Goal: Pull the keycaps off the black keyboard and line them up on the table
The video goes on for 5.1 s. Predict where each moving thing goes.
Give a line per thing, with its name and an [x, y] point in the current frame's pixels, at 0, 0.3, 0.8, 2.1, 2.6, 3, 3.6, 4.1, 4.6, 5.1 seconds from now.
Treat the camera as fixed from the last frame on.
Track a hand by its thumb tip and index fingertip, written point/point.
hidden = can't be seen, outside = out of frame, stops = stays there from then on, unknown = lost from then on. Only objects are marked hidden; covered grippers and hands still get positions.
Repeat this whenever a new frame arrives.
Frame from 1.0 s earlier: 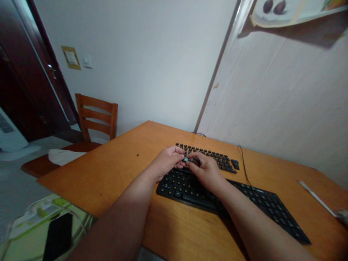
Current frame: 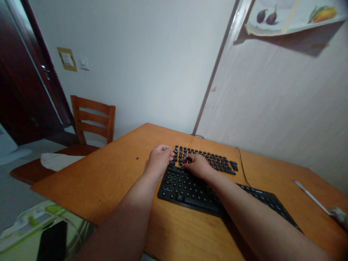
keycap puller with black handle: [188, 159] [187, 159] [186, 159] [202, 165] [193, 183] [192, 186] [191, 184] [191, 183] [189, 188] [187, 190]
left hand: [172, 150]/[172, 151] [172, 150]/[172, 152] [172, 151]/[172, 151] [176, 153]/[176, 155] [177, 154]/[177, 156] [177, 154]/[177, 157] [177, 154]/[177, 157] [178, 156]/[179, 159] stops
right hand: [184, 166]/[184, 163] [183, 166]/[183, 164] [182, 167]/[183, 164] [194, 168]/[193, 173] [185, 191]/[185, 189] [184, 194]/[184, 193] [183, 193]/[185, 194] [183, 191]/[185, 196] [182, 197]/[183, 198] [180, 199]/[182, 201]

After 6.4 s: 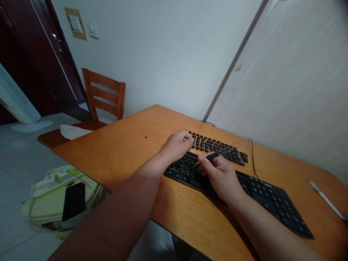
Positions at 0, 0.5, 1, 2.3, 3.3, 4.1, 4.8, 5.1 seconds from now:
keycap puller with black handle: [211, 157] [215, 152] [219, 151] [214, 151] [200, 145] [205, 142] [238, 151] [236, 159]
small black keycap: hidden [203, 151] [201, 150] [204, 150] [194, 150] stops
left hand: [192, 141]/[192, 143] [205, 151]/[202, 151] [201, 150]/[199, 149] [190, 139]/[190, 137] [186, 135]/[186, 136] [187, 136]/[187, 137] [192, 139]/[190, 141] [193, 140]/[191, 142]
right hand: [200, 158]/[200, 163] [204, 153]/[204, 154] [210, 149]/[208, 152] [207, 152]/[204, 149] [195, 151]/[196, 151] [198, 145]/[199, 148] [234, 148]/[223, 157] [227, 158]/[221, 160]

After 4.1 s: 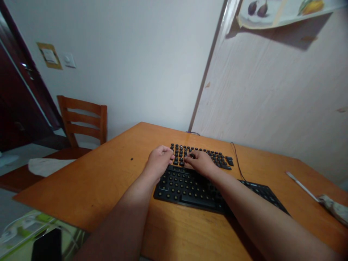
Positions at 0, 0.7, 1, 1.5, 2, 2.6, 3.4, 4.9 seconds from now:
keycap puller with black handle: [191, 154] [220, 160] [219, 169] [211, 182] [208, 188] [209, 192] [209, 195] [215, 194]
left hand: [173, 153]/[173, 154] [178, 155]/[177, 157] [180, 156]/[178, 158] [180, 159]/[179, 160] [180, 160]/[179, 161] [182, 161]/[181, 163] [183, 161]/[182, 165] [184, 164]/[183, 167]
right hand: [186, 158]/[187, 162] [216, 158]/[209, 168] [211, 169]/[207, 172] [203, 190]/[203, 186] [200, 196]/[200, 193] [202, 198]/[202, 198] [199, 201]/[201, 205] [200, 190]/[207, 203]

